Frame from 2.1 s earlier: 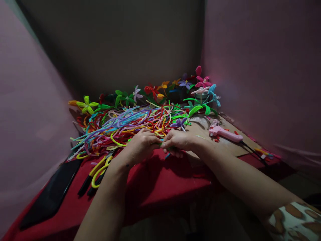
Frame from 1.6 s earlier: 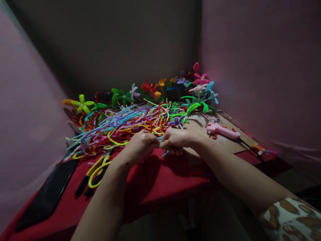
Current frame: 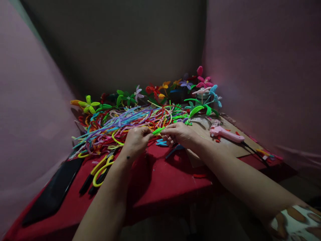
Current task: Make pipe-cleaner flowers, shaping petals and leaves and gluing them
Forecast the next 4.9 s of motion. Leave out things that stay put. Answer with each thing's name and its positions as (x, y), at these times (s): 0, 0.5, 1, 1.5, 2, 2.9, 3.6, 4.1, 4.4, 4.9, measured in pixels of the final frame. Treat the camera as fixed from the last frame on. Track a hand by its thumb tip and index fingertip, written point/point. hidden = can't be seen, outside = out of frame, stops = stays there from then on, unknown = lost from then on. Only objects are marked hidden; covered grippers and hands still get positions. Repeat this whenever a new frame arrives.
green pipe-cleaner leaf: (159, 131) (160, 129) (132, 144) (161, 124) (133, 144) (151, 126) (150, 121) (150, 124) (151, 129) (152, 135)
left hand: (154, 135)/(154, 138) (155, 134)/(157, 137) (161, 139)/(159, 147) (154, 129)/(156, 131) (158, 136)/(161, 140) (145, 123)/(143, 120) (161, 130)/(161, 132) (161, 130)/(159, 132) (153, 125)/(152, 125) (147, 124)/(147, 123)
right hand: (161, 133)/(165, 137) (161, 132)/(162, 137) (163, 134)/(163, 137) (158, 131)/(158, 134) (165, 133)/(165, 138) (160, 134)/(161, 138) (161, 136)/(161, 138) (160, 139)/(163, 143) (159, 141)/(161, 145) (158, 145)/(161, 148)

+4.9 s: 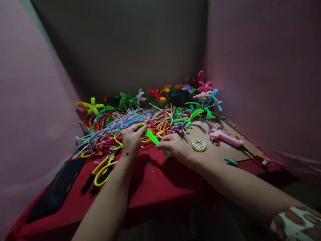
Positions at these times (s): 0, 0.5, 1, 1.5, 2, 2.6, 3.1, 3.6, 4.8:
green pipe-cleaner leaf: (152, 137) (150, 136) (150, 130) (150, 125) (149, 127) (152, 124) (151, 123) (159, 130) (165, 143)
left hand: (148, 126)/(148, 126) (138, 119)/(140, 123) (164, 136)/(160, 141) (158, 129)/(157, 138) (162, 134)/(162, 137) (160, 132)/(159, 132) (161, 132)/(158, 136) (165, 139)/(161, 144) (162, 139)/(164, 143)
right hand: (158, 147)/(161, 150) (159, 147)/(162, 150) (159, 144)/(163, 148) (162, 139)/(161, 142) (163, 140)/(161, 142) (161, 138)/(162, 144) (161, 138)/(160, 139) (178, 114)/(175, 118) (178, 119)/(178, 116)

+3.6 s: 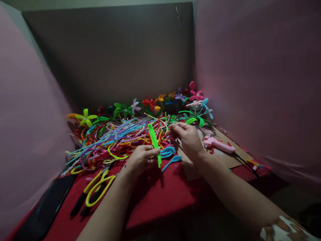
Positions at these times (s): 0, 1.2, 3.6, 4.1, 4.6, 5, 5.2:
green pipe-cleaner leaf: (154, 142) (161, 154) stops
pair of long green pipe cleaners: hidden hidden (151, 96) (151, 89) (191, 32) (163, 118) (167, 119)
left hand: (161, 150)/(157, 155) (158, 150)/(160, 153) (162, 128)/(164, 126) (162, 129)/(164, 126) (168, 129)/(167, 125) (148, 126)/(152, 127) (130, 128)/(133, 132)
right hand: (172, 126)/(169, 130) (173, 128)/(173, 125) (163, 113)/(165, 110) (164, 105)/(165, 105) (188, 25)/(183, 32) (160, 113)/(164, 118) (157, 127)/(162, 132)

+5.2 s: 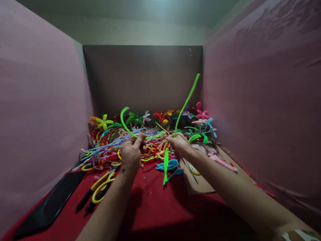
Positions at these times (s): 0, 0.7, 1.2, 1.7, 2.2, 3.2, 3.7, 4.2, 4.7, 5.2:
pair of long green pipe cleaners: (176, 132) (155, 144) (157, 149) (158, 152) (162, 152) (172, 148) (181, 158) (187, 160) (185, 164) (184, 175)
left hand: (145, 135)/(146, 138) (160, 145)/(161, 147) (159, 148)/(161, 150) (162, 151)/(160, 158) (167, 160)/(163, 166) (173, 159)/(170, 150) (176, 168)/(178, 159) (156, 161)/(154, 166) (153, 163)/(152, 158) (154, 167)/(158, 167)
right hand: (165, 137)/(170, 143) (157, 172)/(161, 176) (160, 150)/(157, 151) (167, 143)/(167, 144) (164, 145)/(163, 148) (182, 133)/(176, 141) (188, 136)/(181, 141) (201, 131)/(193, 139) (198, 140)/(189, 148) (190, 163)/(183, 168)

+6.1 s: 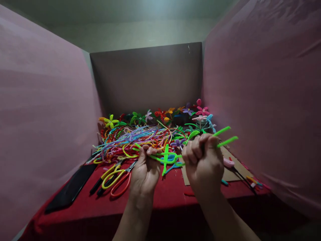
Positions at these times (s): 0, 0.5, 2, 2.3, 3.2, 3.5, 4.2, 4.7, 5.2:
pair of long green pipe cleaners: (180, 157) (172, 150) (150, 140) (150, 141) (153, 131) (153, 134) stops
left hand: (144, 150)/(147, 148) (141, 152)/(136, 154) (119, 118)/(124, 120) (124, 120)/(126, 120) (159, 135)/(157, 139) (158, 137)/(157, 141) (159, 136)/(156, 142) (160, 136)/(158, 141) (161, 138)/(160, 141)
right hand: (213, 138)/(202, 147) (205, 128)/(196, 138) (153, 143)/(156, 154) (152, 145)/(148, 148) (158, 139)/(160, 147) (159, 141)/(159, 147) (160, 143)/(161, 148) (160, 142)/(160, 147) (162, 140)/(160, 145)

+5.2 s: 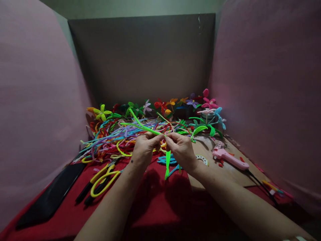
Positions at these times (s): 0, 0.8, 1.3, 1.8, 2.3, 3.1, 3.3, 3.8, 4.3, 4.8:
pair of long green pipe cleaners: (154, 132) (156, 130) (163, 133) (161, 136) (159, 139) (162, 135) (162, 138) (164, 139) (162, 135) (162, 136)
left hand: (165, 136)/(163, 140) (164, 135)/(160, 140) (163, 136)/(164, 134) (163, 141)/(163, 143) (161, 143)/(165, 146) (162, 142)/(162, 149) (162, 143)/(164, 148) (162, 144)/(166, 148) (164, 144)/(164, 144) (165, 142)/(163, 143)
right hand: (166, 138)/(163, 143) (165, 140)/(165, 148) (166, 139)/(167, 145) (165, 143)/(171, 149) (167, 146)/(170, 148) (165, 145)/(170, 149) (166, 146)/(170, 146) (167, 147)/(175, 146) (167, 145)/(169, 146) (167, 143)/(166, 145)

